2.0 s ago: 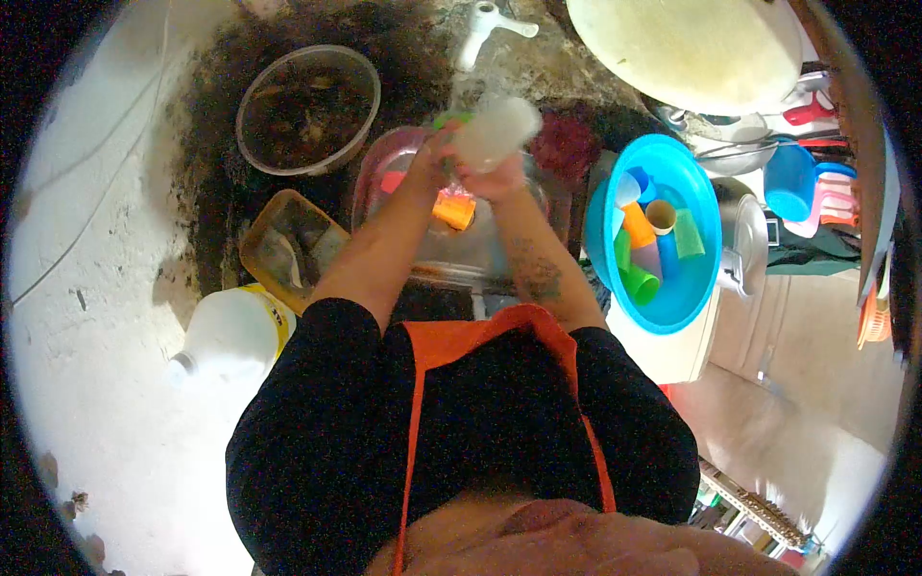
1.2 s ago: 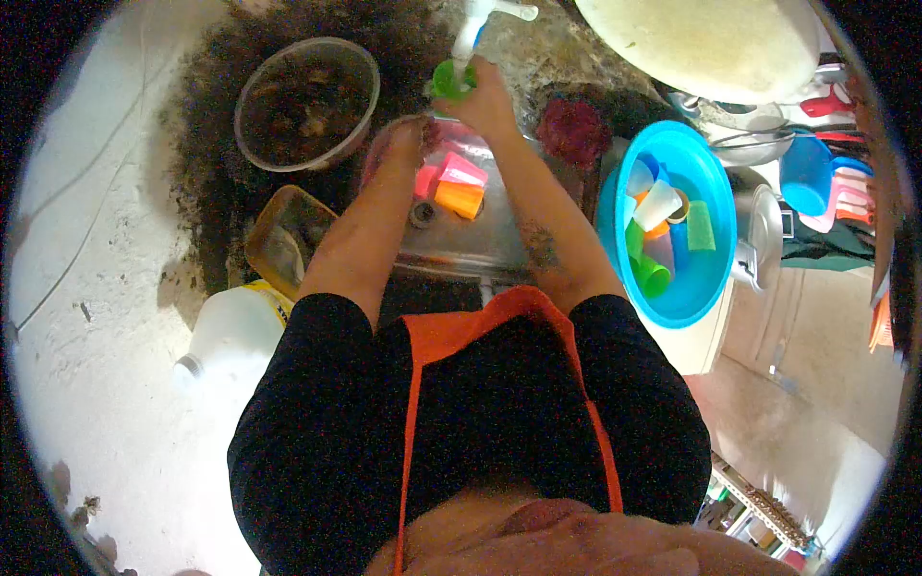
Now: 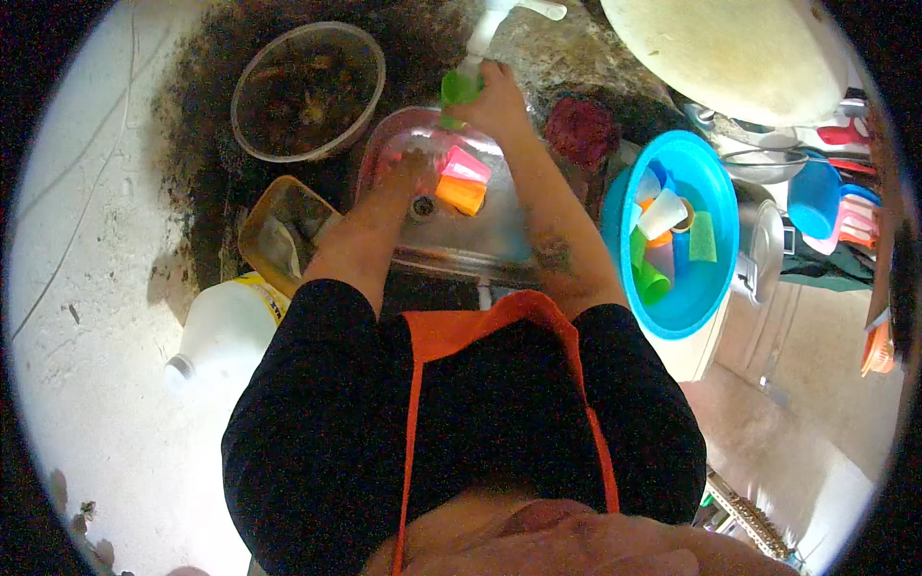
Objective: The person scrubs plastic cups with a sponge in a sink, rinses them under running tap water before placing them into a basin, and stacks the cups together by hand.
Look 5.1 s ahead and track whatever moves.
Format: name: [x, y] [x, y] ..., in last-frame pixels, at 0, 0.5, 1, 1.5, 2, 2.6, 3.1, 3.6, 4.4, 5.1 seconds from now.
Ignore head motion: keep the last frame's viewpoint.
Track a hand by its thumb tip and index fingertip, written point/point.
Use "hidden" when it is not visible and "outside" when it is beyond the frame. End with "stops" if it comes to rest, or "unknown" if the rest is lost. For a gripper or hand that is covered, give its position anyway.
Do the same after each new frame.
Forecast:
bright green plastic cup: [460, 94] [442, 101] [461, 80] [526, 106] [657, 178] stops
coral pink plastic cup: [422, 167] [437, 143] [485, 152] [493, 158] [494, 123] [469, 109] [458, 113] [473, 85] [439, 110] [639, 243]
bright pink plastic cup: [465, 164] [465, 164] [465, 164] [465, 164] [465, 164] [465, 164] [465, 164] [465, 164] [465, 164] [484, 166]
left hand: [436, 171]/[431, 156] [441, 160]/[439, 151] [457, 162]/[451, 155] [465, 129]/[462, 117] [472, 121]/[476, 103] [479, 84]/[477, 74] [435, 70]/[474, 79] [441, 113]/[446, 109] [467, 139]/[461, 131] [478, 175]/[493, 159]
right hand: [449, 113]/[477, 63] [437, 120]/[452, 73] [457, 90]/[492, 64] [558, 103]/[537, 97] [467, 141]/[483, 87] [442, 115]/[467, 84] [457, 71]/[469, 55] [450, 113]/[469, 98] [475, 90]/[456, 85] [573, 125]/[541, 126]

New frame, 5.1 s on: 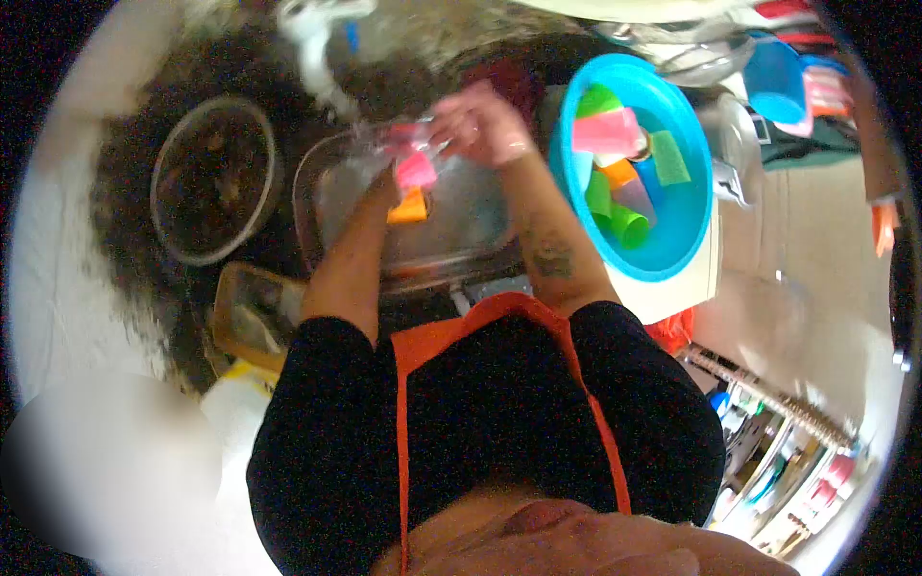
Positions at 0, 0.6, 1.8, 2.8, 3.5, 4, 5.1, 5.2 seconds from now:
bright pink plastic cup: [413, 170] [355, 112] [337, 129] [349, 176] [335, 117] [337, 128] [337, 128] [337, 137]
orange plastic cup: [408, 207] [408, 207] [369, 190] [351, 158] [351, 194] hidden [337, 213] [368, 219]
left hand: [413, 180]/[422, 157] [424, 231]/[411, 199] [340, 152]/[372, 134] [356, 156]/[380, 131] [367, 207]/[342, 165] [347, 142]/[357, 123] [353, 194]/[341, 165] [377, 168]/[365, 144]
right hand: [474, 101]/[442, 116] [351, 136]/[366, 99] [358, 98]/[325, 118] [341, 166]/[329, 128] [322, 116]/[353, 64] [351, 112]/[314, 140] [354, 91]/[326, 124] [344, 110]/[312, 157]

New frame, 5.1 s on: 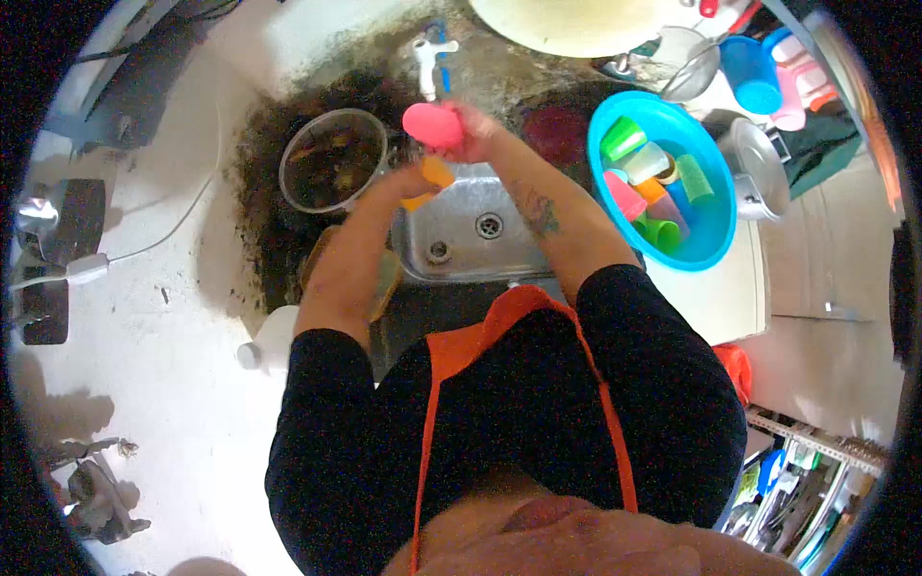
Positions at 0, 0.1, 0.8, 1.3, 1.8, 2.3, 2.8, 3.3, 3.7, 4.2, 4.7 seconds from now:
bright pink plastic cup: [434, 127] [435, 127] [395, 140] [550, 183] [700, 284] stops
orange plastic cup: [426, 181] [447, 184] [445, 215] [468, 250] [534, 249] [716, 263] [697, 322] stops
translucent light green cup: [693, 179] [693, 179] [693, 179] [693, 179] [693, 179] [693, 179] [671, 222] [621, 202] [603, 207] [584, 192] [547, 204]
translucent lilac plastic cup: [666, 212] [666, 212] [666, 212] [666, 212] [666, 212] [666, 212] [666, 212] [666, 212] [673, 208] [686, 203] [606, 176]
turquoise plastic basin: [661, 181] [661, 181] [661, 181] [661, 181] [670, 187] [676, 253] [664, 271] stops
left hand: [439, 184]/[433, 166] [458, 164]/[451, 151] [431, 185]/[451, 190] [480, 236]/[467, 213] [504, 251]/[504, 205] [653, 238]/[678, 190] [625, 281]/[644, 242] [661, 256]/[679, 208] [633, 232]/[660, 218] [611, 248]/[625, 192] [582, 267]/[586, 208]
right hand: [446, 99]/[427, 118] [439, 104]/[418, 127] [405, 87]/[387, 116] [552, 154]/[563, 87] [659, 249]/[673, 223] [692, 340]/[692, 332] [701, 249]/[696, 247] [705, 238]/[702, 217] [672, 308]/[671, 294] [703, 253]/[738, 217] [666, 232]/[669, 190]

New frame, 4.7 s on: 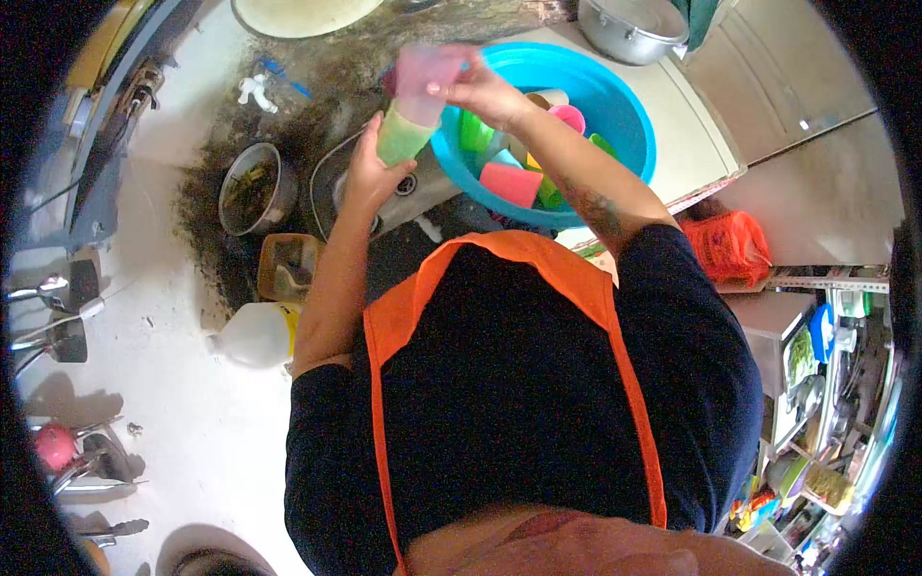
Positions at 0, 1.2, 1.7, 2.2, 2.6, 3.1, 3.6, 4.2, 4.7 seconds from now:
translucent white plastic cup: [528, 114] [528, 114] [523, 134] [440, 91] [409, 110] [423, 98] [425, 112] hidden hidden
bright green plastic cup: [475, 131] [408, 115] [414, 117] [419, 109] [393, 125] [404, 114] [407, 126] [389, 138] [396, 128]
bright pink plastic cup: [566, 120] [568, 118] [434, 106] [433, 98] [403, 116] [416, 104] [418, 117] [402, 129] [409, 121]
orange plastic cup: [536, 158] [536, 158] [536, 158] [536, 158] [536, 158] [536, 158] [496, 89] [416, 114] [433, 103]
translucent light green cup: [403, 135] [394, 138] [399, 139] [400, 133] [378, 147] [386, 140] [390, 146] [372, 160] [379, 149]
frosted clear plastic cup: hidden [488, 139] [488, 139] [488, 139] [499, 141] [434, 91] [434, 107] hidden hidden
blue plastic cup: hidden [480, 112] [480, 112] [480, 112] [480, 112] [480, 112] [480, 112] [506, 104] [451, 64]
left hand: [413, 162]/[387, 115] [390, 165]/[370, 124] [394, 161]/[380, 120] [396, 152]/[380, 114] [373, 172]/[357, 135] [388, 156]/[369, 124] [381, 168]/[367, 134] [369, 176]/[353, 145] [389, 160]/[362, 128]
right hand: [433, 85]/[440, 55] [575, 106]/[570, 99] [506, 115]/[514, 104] [471, 58]/[461, 65] [503, 150]/[505, 119] [451, 75]/[443, 80] [497, 77]/[491, 58] [513, 100]/[511, 87] [472, 74]/[462, 57]

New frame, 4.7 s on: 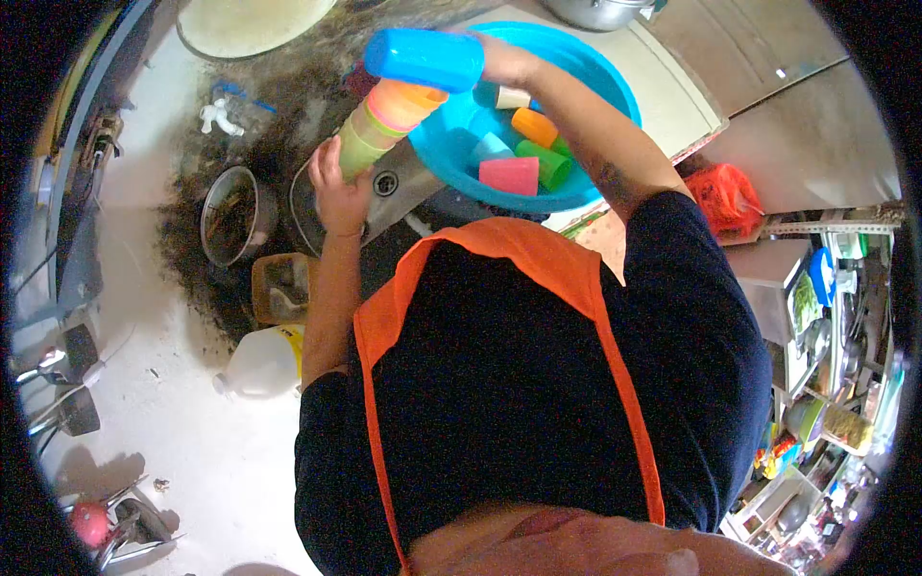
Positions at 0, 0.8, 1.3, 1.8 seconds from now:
bright green plastic cup: [370, 132] [383, 131] [360, 144] [354, 143]
orange plastic cup: [405, 101] [424, 106] [391, 115] [380, 111]
translucent light green cup: [354, 154] [362, 152] [340, 165] [338, 167]
blue plastic cup: [424, 59] [451, 90] [407, 103] [393, 98]
orange plastic cup: [534, 127] [534, 127] [493, 91] [402, 90]
left hand: [367, 166]/[334, 137] [363, 169]/[343, 140] [340, 185]/[323, 160] [345, 183]/[322, 159]
right hand: [442, 64]/[428, 47] [473, 82]/[475, 88] [513, 108]/[506, 77] [524, 131]/[516, 114]

